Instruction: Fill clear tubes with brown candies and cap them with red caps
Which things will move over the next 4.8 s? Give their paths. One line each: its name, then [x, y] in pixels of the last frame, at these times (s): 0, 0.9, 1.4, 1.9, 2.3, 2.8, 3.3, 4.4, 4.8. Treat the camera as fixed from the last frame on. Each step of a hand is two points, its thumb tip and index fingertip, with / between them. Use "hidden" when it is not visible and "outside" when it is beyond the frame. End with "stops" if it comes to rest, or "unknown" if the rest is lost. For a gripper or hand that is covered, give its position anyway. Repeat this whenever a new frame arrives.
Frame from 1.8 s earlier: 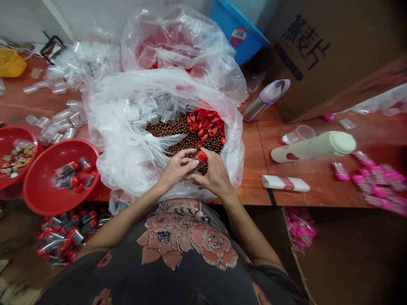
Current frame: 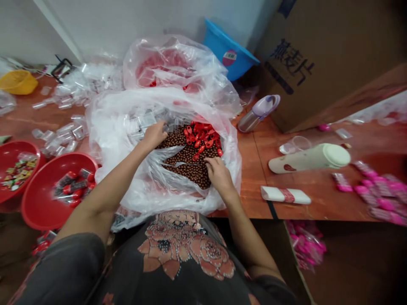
clear plastic tube: hidden [204, 155] [204, 153] [191, 159] [193, 165] [189, 166] [187, 169] [181, 172] [177, 172]
red plastic cap: hidden [210, 173] [205, 172] [211, 161] [205, 157] [201, 155] [189, 160] [184, 162] [179, 163]
left hand: [164, 133]/[167, 124] [206, 158]/[207, 152] [207, 157]/[206, 150] [194, 167]/[191, 155] [194, 172]/[195, 159] [189, 174]/[192, 159] [189, 177]/[193, 162] [170, 152]/[192, 161] [161, 152]/[191, 159]
right hand: [209, 164]/[203, 160] [216, 174]/[214, 170] [211, 180]/[206, 169] [211, 164]/[211, 155] [206, 160]/[205, 151] [202, 159]/[201, 150] [196, 164]/[190, 157] [183, 178]/[187, 157] [198, 164]/[195, 164]

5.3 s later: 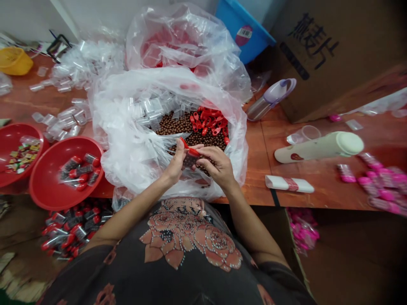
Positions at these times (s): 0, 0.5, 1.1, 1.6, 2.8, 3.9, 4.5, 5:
clear plastic tube: [190, 160] [191, 160] [191, 163] [187, 168] hidden hidden hidden hidden
red plastic cap: [193, 152] [196, 151] [194, 153] [188, 160] hidden hidden hidden hidden
clear plastic tube: hidden hidden hidden hidden hidden [184, 138] [204, 140] [206, 140]
left hand: [178, 137]/[206, 147] [195, 146]/[205, 149] [191, 143]/[197, 157] [189, 151]/[191, 161] unknown
right hand: [196, 160]/[194, 152] [190, 168]/[206, 138] [186, 170]/[195, 145] [181, 174]/[187, 154] [177, 175]/[172, 160] [220, 150]/[213, 144] [231, 142]/[223, 136] [227, 138]/[221, 129]

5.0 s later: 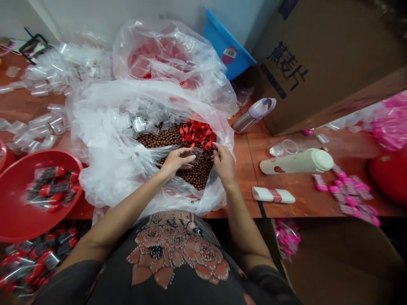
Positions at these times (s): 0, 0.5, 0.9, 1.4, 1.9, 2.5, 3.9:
clear plastic tube: [195, 155] [179, 154] [182, 159] [185, 166] [185, 171] [187, 175] [177, 187]
red plastic cap: hidden [203, 148] [204, 150] [209, 158] [203, 164] [205, 161] [179, 175]
left hand: [198, 157]/[195, 151] [182, 158]/[179, 150] [184, 164]/[182, 152] [186, 172]/[189, 161] [183, 176]/[188, 167] [186, 179]/[190, 169] [176, 162]/[190, 172]
right hand: [216, 152]/[211, 142] [201, 149]/[202, 144] [200, 159]/[207, 140] [202, 164]/[203, 159] [196, 174]/[197, 165] [200, 169]/[203, 155] [175, 193]/[182, 173]

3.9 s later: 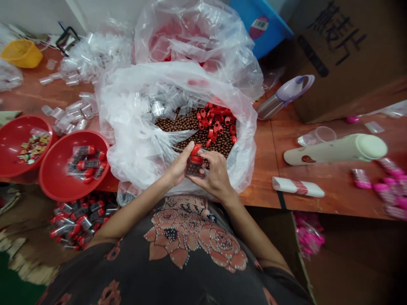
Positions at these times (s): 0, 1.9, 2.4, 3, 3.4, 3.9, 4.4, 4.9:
clear plastic tube: hidden hidden [183, 121] [195, 123] [184, 131] [182, 139] [186, 147] [187, 151]
left hand: [194, 142]/[207, 153] [167, 120]/[174, 119] [181, 127]/[189, 117] [200, 131]/[195, 116] [195, 138]/[190, 126] [183, 136]/[186, 131] [187, 141]/[191, 141] [190, 146]/[195, 145]
right hand: [191, 173]/[200, 151] [221, 147]/[216, 145] [219, 145]/[214, 144] [218, 146]/[213, 139] [212, 144]/[206, 138] [209, 139]/[208, 137] [207, 143]/[209, 133] [213, 146]/[212, 137]

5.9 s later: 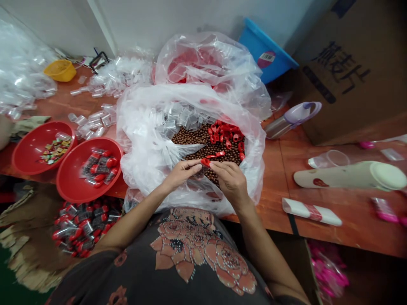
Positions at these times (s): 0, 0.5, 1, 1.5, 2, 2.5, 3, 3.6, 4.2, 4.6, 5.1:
clear plastic tube: [198, 167] [198, 171] [203, 174] [199, 177] [203, 178] [200, 177] hidden hidden hidden hidden hidden
clear plastic tube: hidden hidden hidden hidden hidden hidden hidden hidden [195, 152] [208, 155] [218, 153]
red plastic cap: [218, 154] [218, 154] [218, 154] [218, 154] [218, 154] [218, 154] [218, 154] [218, 154] [218, 154] [237, 153] [251, 159]
left hand: [203, 167]/[208, 162] [202, 167]/[207, 163] [202, 155]/[211, 167] [201, 158]/[211, 162] [202, 154]/[209, 175] [200, 157]/[210, 171] [167, 134]/[172, 135] [191, 128]/[199, 129] [198, 159]/[198, 153] [213, 156]/[212, 156] [224, 156]/[222, 150]
right hand: [217, 170]/[207, 165] [218, 175]/[207, 169] [199, 178]/[205, 161] [218, 167]/[220, 159] [196, 184]/[205, 159] [195, 184]/[202, 158] [221, 168]/[217, 159] [223, 169]/[218, 162] [222, 162]/[216, 152] [231, 157]/[231, 151] [244, 162]/[246, 159]

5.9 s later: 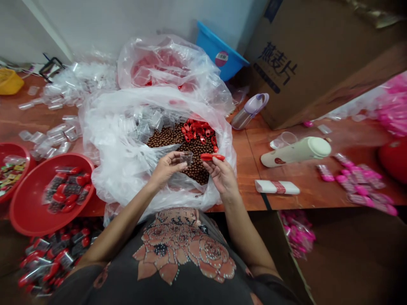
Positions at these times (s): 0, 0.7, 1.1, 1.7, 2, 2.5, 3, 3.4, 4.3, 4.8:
clear plastic tube: [186, 158] [194, 166] [195, 167] [193, 170] [191, 171] [183, 174] [186, 177] [187, 176] hidden hidden
red plastic cap: [209, 157] [205, 158] [204, 159] [196, 164] [194, 164] [185, 164] [190, 167] [189, 167] hidden hidden
left hand: [189, 164]/[187, 156] [196, 173]/[196, 161] [196, 172]/[196, 162] [196, 174]/[197, 162] [182, 156]/[196, 164] [183, 154]/[196, 158] [187, 156]/[199, 157] [182, 153]/[195, 175] [56, 166]/[64, 164] [151, 130]/[160, 130]
right hand: [213, 158]/[215, 156] [211, 158]/[212, 151] [210, 163]/[210, 152] [196, 175]/[195, 158] [187, 179]/[192, 159] [188, 180]/[196, 155] [203, 163]/[208, 152] [180, 185]/[189, 157] [210, 162]/[241, 141] [224, 145]/[253, 126]

